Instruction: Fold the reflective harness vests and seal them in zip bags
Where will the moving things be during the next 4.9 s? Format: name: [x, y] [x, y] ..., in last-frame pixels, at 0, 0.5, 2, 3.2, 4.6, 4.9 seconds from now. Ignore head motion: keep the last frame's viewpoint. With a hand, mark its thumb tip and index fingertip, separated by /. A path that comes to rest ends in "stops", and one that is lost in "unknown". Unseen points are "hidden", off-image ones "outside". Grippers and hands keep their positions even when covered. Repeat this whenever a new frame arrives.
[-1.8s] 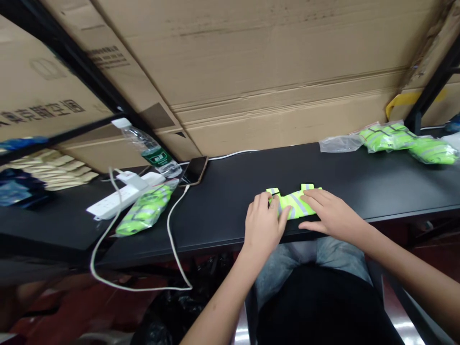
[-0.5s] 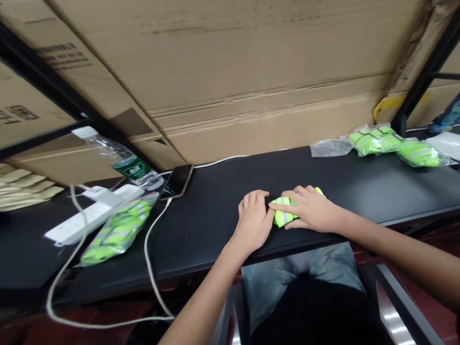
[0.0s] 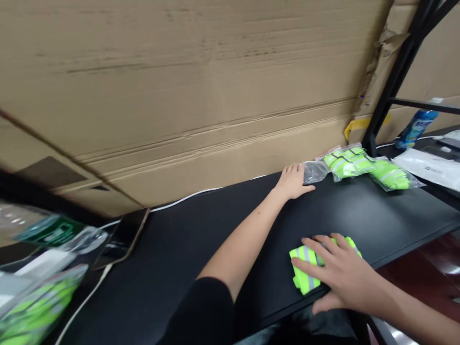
neon reflective harness vest: [320, 264] [328, 273] [305, 238] [294, 241] [279, 237] [284, 237]
clear zip bag: [310, 172] [276, 202] [256, 245] [241, 257] [239, 262] [237, 263]
left hand: [313, 188]/[305, 167] [287, 222]/[275, 205] [283, 271]/[267, 222] [284, 266]/[273, 225] [286, 266]/[271, 219] [289, 260]/[262, 216]
right hand: [314, 318]/[295, 262] [321, 285]/[301, 275] [305, 244]/[296, 228] [284, 248]/[276, 234] [286, 233]/[271, 218] [287, 231]/[294, 224]

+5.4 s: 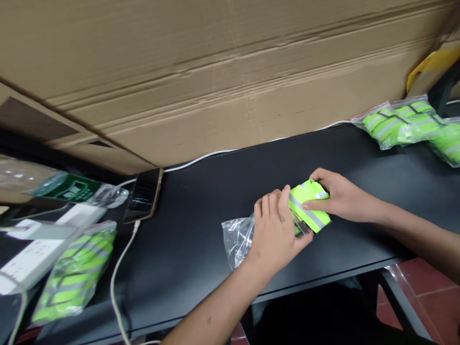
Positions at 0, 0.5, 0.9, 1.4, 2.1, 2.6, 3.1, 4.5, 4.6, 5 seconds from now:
neon reflective harness vest: [308, 206] [302, 204] [301, 200] [295, 202] [274, 213] [256, 218] [256, 208] [297, 242] stops
clear zip bag: [259, 237] [254, 234] [256, 235] [252, 234] [258, 227] [260, 221] [260, 212] [295, 236] stops
left hand: [306, 225]/[291, 185] [293, 216]/[285, 188] [293, 216]/[284, 190] [288, 219]/[283, 190] [299, 213]/[296, 182] [302, 219]/[316, 196] [284, 222]/[270, 191] [306, 208]/[303, 198] [309, 211]/[308, 204] [287, 191]/[293, 203]
right hand: [304, 204]/[311, 189] [299, 216]/[299, 190] [308, 226]/[307, 207] [303, 224]/[306, 204] [291, 211]/[291, 198] [295, 222]/[298, 225] [291, 201]/[286, 181] [303, 195]/[298, 194] [301, 197]/[287, 191] [301, 185]/[292, 174]

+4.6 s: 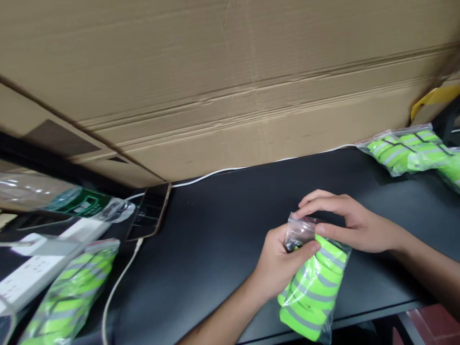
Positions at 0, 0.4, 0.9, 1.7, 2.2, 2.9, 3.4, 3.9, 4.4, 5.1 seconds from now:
neon reflective harness vest: [313, 287] [310, 282] [296, 264] [300, 265] [304, 258] [306, 262] [307, 262] [310, 263] [309, 270] [308, 277]
clear zip bag: [313, 278] [309, 275] [294, 257] [298, 258] [300, 251] [303, 255] [304, 255] [307, 257] [308, 263] [307, 271]
left hand: [323, 244]/[321, 235] [299, 220]/[304, 231] [280, 208]/[283, 211] [282, 211]/[285, 213] [274, 209]/[276, 215] [284, 212]/[286, 217] [282, 211]/[286, 213] [283, 212]/[285, 217] [289, 216]/[291, 219] [298, 228]/[299, 230]
right hand: [315, 230]/[300, 221] [314, 215]/[305, 202] [316, 213]/[321, 220] [314, 217]/[318, 224] [318, 208]/[328, 219] [313, 212]/[317, 219] [312, 211]/[316, 218] [311, 212]/[316, 221] [308, 221]/[315, 228] [310, 231]/[312, 237]

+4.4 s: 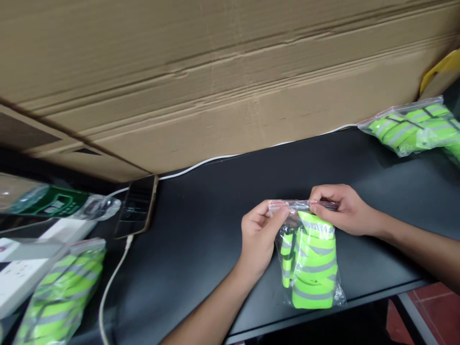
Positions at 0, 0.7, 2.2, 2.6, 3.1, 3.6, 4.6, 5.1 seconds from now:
neon reflective harness vest: [311, 261] [310, 273] [311, 255] [311, 260] [318, 274] [328, 275] [375, 197] [358, 208]
clear zip bag: [310, 254] [308, 267] [310, 248] [309, 254] [316, 268] [327, 267] [369, 191] [353, 204]
left hand: [288, 205]/[289, 208] [298, 219]/[299, 220] [296, 213]/[298, 214] [296, 216]/[299, 218] [305, 226]/[313, 227] [298, 222]/[317, 235] [280, 209]/[277, 196] [151, 318]/[167, 303]
right hand: [309, 210]/[316, 217] [312, 222]/[314, 227] [314, 218]/[321, 225] [310, 219]/[312, 224] [309, 232]/[316, 235] [300, 235]/[318, 232] [367, 226]/[355, 197] unknown

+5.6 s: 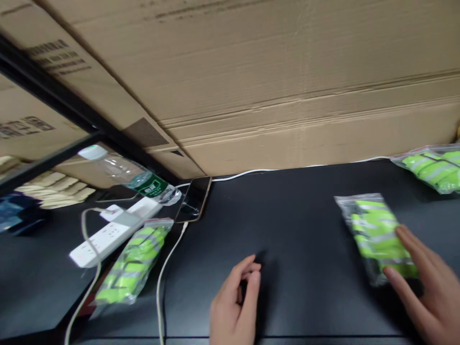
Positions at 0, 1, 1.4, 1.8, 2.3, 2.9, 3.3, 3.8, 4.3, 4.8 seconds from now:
neon reflective harness vest: [379, 238] [118, 307] [143, 262] [156, 238] [185, 230] [228, 186] [226, 193] stops
clear zip bag: [375, 235] [117, 300] [143, 257] [157, 234] [187, 225] [228, 183] [226, 191] stops
neon reflective vest with black buckles: [431, 170] [431, 170] [431, 170] [431, 170] [431, 170] [431, 170] [433, 167] [347, 203] [346, 212] [344, 216]
clear zip bag: [428, 169] [428, 169] [428, 169] [428, 169] [428, 169] [428, 169] [430, 165] [346, 208] [346, 219] [346, 222]
left hand: [255, 274]/[254, 261] [134, 316]/[94, 296] unknown
right hand: [393, 272]/[398, 233] [359, 276]/[351, 250] [357, 277]/[348, 254] [358, 277]/[348, 254] [355, 276]/[347, 255] [373, 250]/[366, 232] [413, 174]/[413, 171] [360, 214]/[348, 213] [366, 218]/[362, 223] [348, 251]/[355, 255]

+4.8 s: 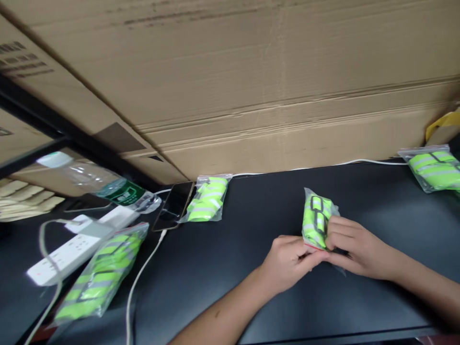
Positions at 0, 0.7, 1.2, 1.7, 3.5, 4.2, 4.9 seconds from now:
neon reflective vest with black buckles: [318, 220] [322, 211] [324, 216] [320, 223] [365, 208] [327, 218] [313, 220]
clear zip bag: [320, 226] [327, 217] [324, 222] [322, 230] [406, 172] [387, 175] [387, 175]
left hand: [329, 254]/[323, 263] [307, 238]/[296, 205] [309, 246]/[301, 212] [310, 249]/[309, 225] [387, 163]/[369, 155] [303, 234]/[302, 208] [301, 231]/[300, 220]
right hand: [323, 255]/[331, 259] [353, 208]/[350, 203] [347, 216]/[342, 219] [340, 253]/[322, 217] [337, 209]/[330, 202] [327, 251]/[313, 216] [314, 232]/[304, 200]

